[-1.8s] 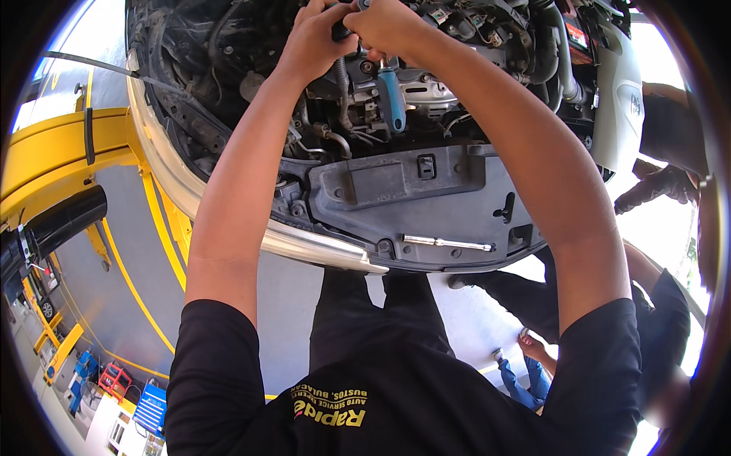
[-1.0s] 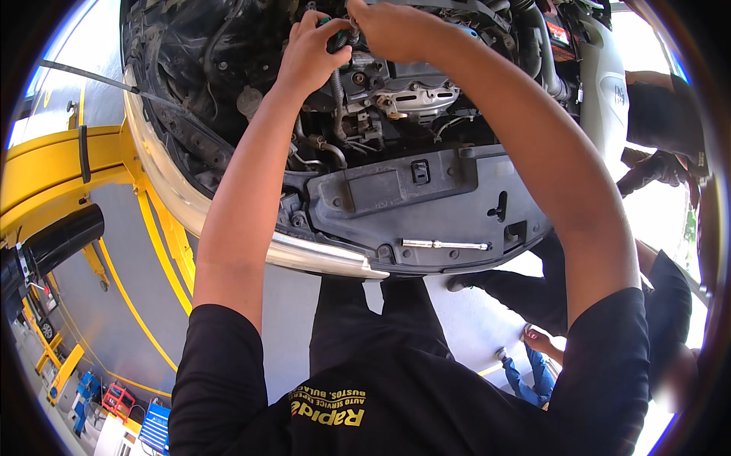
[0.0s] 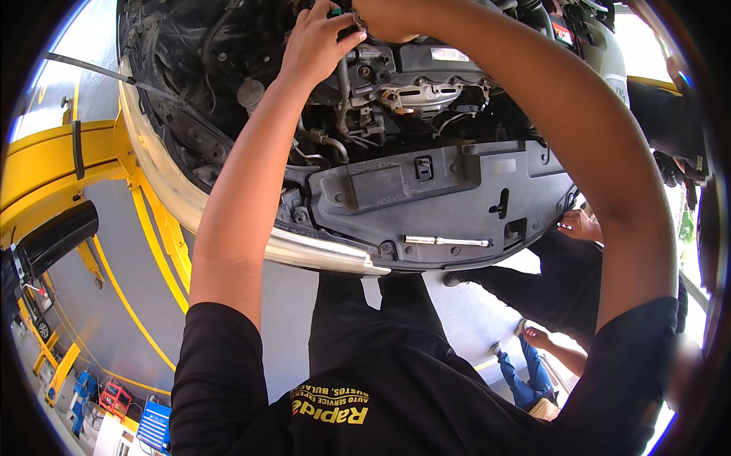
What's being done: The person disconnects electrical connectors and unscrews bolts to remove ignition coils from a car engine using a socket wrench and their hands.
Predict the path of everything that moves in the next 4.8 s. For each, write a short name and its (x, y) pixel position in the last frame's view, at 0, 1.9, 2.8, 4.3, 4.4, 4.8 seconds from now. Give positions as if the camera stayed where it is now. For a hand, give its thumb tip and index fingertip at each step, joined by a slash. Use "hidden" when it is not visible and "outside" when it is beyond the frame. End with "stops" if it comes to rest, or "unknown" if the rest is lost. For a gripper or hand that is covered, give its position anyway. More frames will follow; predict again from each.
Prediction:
ratchet wrench with blue handle: (383, 18) (430, 46) hidden (428, 42) (424, 49) hidden
green rag: (336, 11) (336, 13) (311, 15) (335, 13) (335, 13) (340, 7)
right hand: (381, 34)/(379, 24) (390, 49)/(394, 43) (393, 35)/(395, 32) (378, 40)/(380, 34) (380, 46)/(380, 40) (376, 25)/(372, 11)

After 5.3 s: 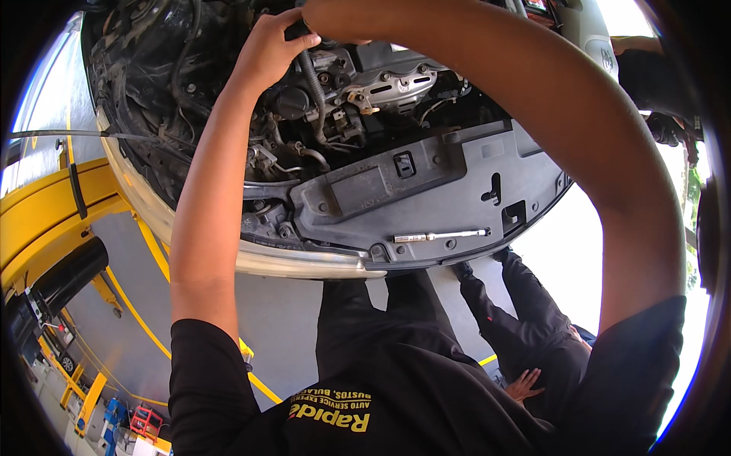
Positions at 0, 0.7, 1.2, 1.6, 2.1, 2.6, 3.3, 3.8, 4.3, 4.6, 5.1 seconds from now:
ratchet wrench with blue handle: hidden (337, 17) (335, 15) (335, 14) (339, 10) (474, 92) (491, 181) (489, 184) (476, 181) (465, 179) (465, 179)
short chrome socket extension: hidden hidden hidden hidden hidden (410, 40) (448, 195) (446, 208) stops
green rag: hidden hidden hidden hidden hidden (317, 40) (306, 38) (312, 37) (292, 28) stops
left hand: (321, 36)/(319, 17) (328, 34)/(319, 10) (328, 35)/(319, 12) (331, 35)/(321, 18) (325, 33)/(317, 7) (307, 41)/(315, 31) (302, 38)/(306, 26) (308, 41)/(314, 22) (304, 35)/(313, 8) (303, 36)/(305, 11) (302, 40)/(309, 13)
right hand: (340, 42)/(343, 30) (354, 31)/(351, 28) (349, 32)/(347, 24) (351, 33)/(347, 27) (356, 30)/(354, 24) (442, 64)/(439, 56) (471, 181)/(455, 174) (458, 188)/(448, 177) (319, 40)/(325, 27) (319, 40)/(318, 25) (319, 43)/(323, 30)

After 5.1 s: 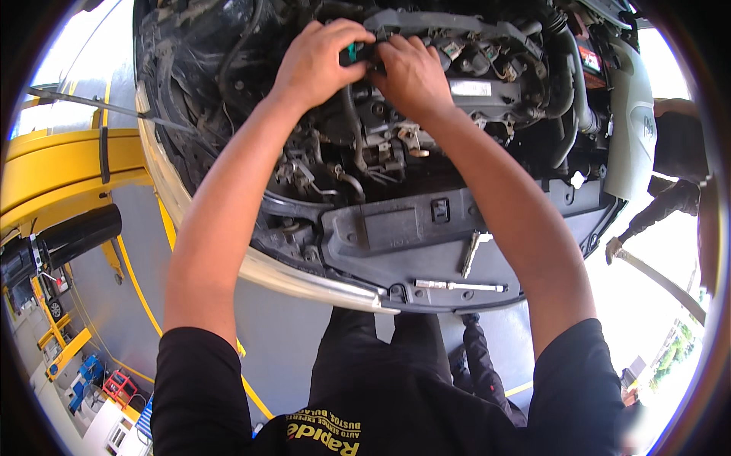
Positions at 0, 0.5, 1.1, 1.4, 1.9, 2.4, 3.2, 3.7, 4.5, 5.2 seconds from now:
green rag: (352, 51) (358, 54) (353, 52) (358, 53) (356, 50) (355, 50) (370, 59) (359, 61) stops
left hand: (361, 64)/(373, 38) (365, 68)/(374, 41) (368, 62)/(374, 35) (369, 64)/(376, 38) (368, 62)/(375, 38) (367, 61)/(374, 36) (378, 69)/(379, 45) (371, 70)/(372, 47) (374, 65)/(374, 41) (368, 62)/(372, 39)
right hand: (377, 70)/(383, 57) (383, 73)/(387, 64) (375, 66)/(383, 52) (381, 69)/(390, 53) (376, 66)/(384, 52) (381, 68)/(383, 55) outside outside (407, 77)/(394, 53) (407, 81)/(393, 53)

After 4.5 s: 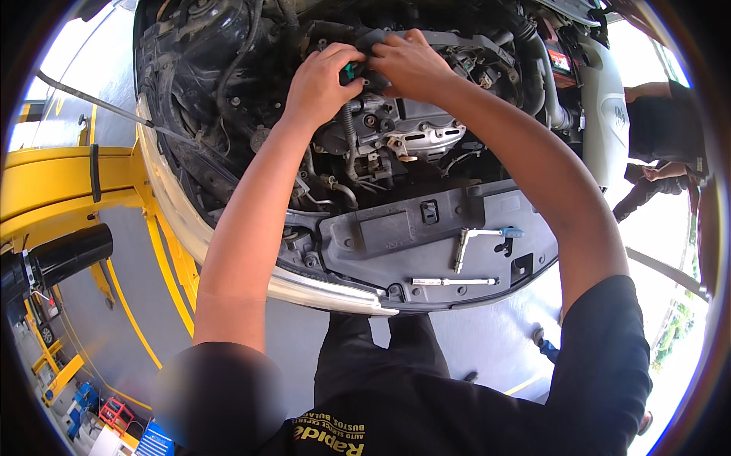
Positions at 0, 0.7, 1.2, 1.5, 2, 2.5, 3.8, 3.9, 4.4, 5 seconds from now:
green rag: (348, 72) (345, 73) (349, 75) (347, 76) (346, 75) (347, 76) hidden hidden hidden (370, 78)
black ignition coil: (378, 80) (375, 79) (376, 79) (373, 84) (372, 84) (376, 82) (389, 64) (390, 64) (391, 55) (393, 51)
left hand: (361, 81)/(361, 59) (356, 79)/(359, 57) (359, 79)/(359, 56) (359, 80)/(361, 58) (356, 80)/(356, 56) (355, 81)/(356, 57) (356, 91)/(363, 76) (367, 89)/(367, 77) (375, 88)/(366, 74) (385, 77)/(360, 70)
right hand: (389, 91)/(377, 69) (390, 95)/(376, 69) (392, 93)/(375, 67) (389, 91)/(375, 73) (380, 89)/(376, 75) (391, 95)/(373, 75) (405, 72)/(387, 57) (405, 67)/(387, 54) (410, 51)/(386, 46) (422, 37)/(411, 19)

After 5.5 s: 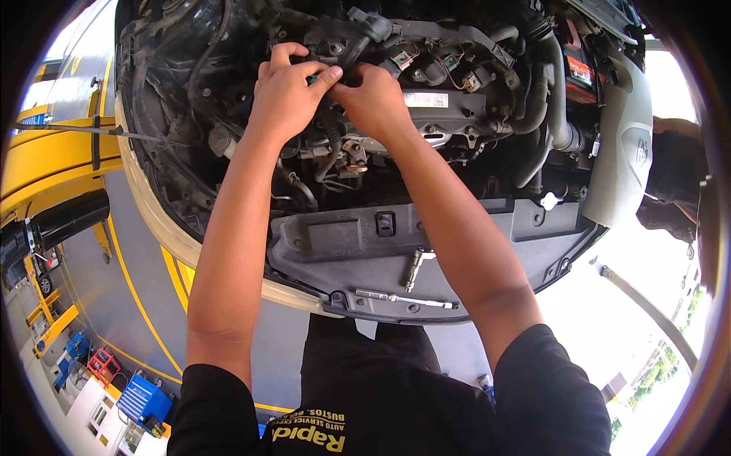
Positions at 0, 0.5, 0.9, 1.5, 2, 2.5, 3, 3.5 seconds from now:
ratchet wrench with blue handle: (434, 255) (434, 255) (434, 255) (434, 255) (434, 255) (434, 255) (455, 264) (449, 266)
short chrome socket extension: (412, 274) (412, 274) (412, 274) (412, 274) (412, 274) (412, 274) (414, 260) (414, 253)
green rag: (312, 80) (293, 83) (299, 87) (282, 111) (413, 260) (503, 238) stops
black ignition coil: (359, 43) (401, 94) (403, 93) stops
left hand: (335, 75)/(321, 67) (303, 92)/(311, 60) (313, 93)/(313, 62) (298, 106)/(288, 85) (431, 270)/(432, 235) (393, 284)/(394, 273) (415, 253)/(405, 246) (411, 252)/(405, 244)
right hand: (330, 89)/(349, 87) (432, 114)/(430, 96) (439, 107)/(436, 94) (465, 190)/(470, 189) (428, 264)/(429, 252) (521, 249)/(531, 232) (427, 255)/(429, 242) (438, 255)/(448, 243)

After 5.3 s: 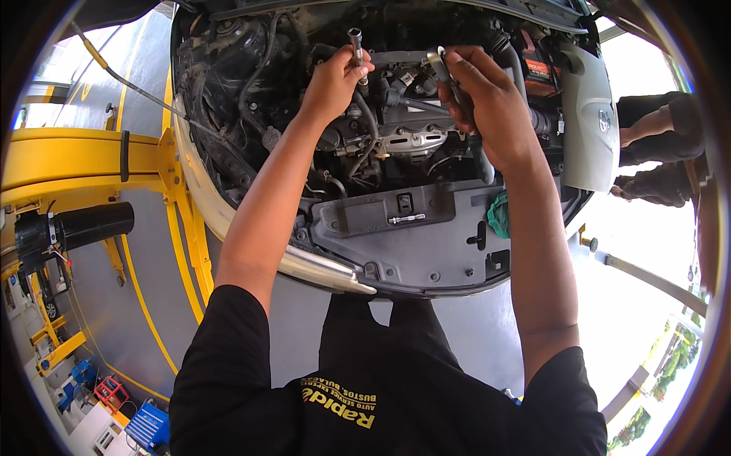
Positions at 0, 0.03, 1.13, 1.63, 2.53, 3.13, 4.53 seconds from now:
ratchet wrench with blue handle: (464, 112) (462, 109) (415, 92) (415, 108) (408, 113) (403, 115) (385, 126)
long chrome spark plug socket extension: (359, 57) (359, 57) (367, 74) (365, 86) (368, 89) hidden hidden
left hand: (366, 66)/(366, 58) (365, 67)/(366, 59) (374, 87)/(368, 80) (367, 95)/(366, 85) stops
right hand: (452, 55)/(437, 59) (448, 57)/(434, 61) (388, 56)/(388, 56) (385, 74)/(385, 76) (380, 81)/(386, 80) (374, 85)/(380, 89) (374, 79)/(371, 92)

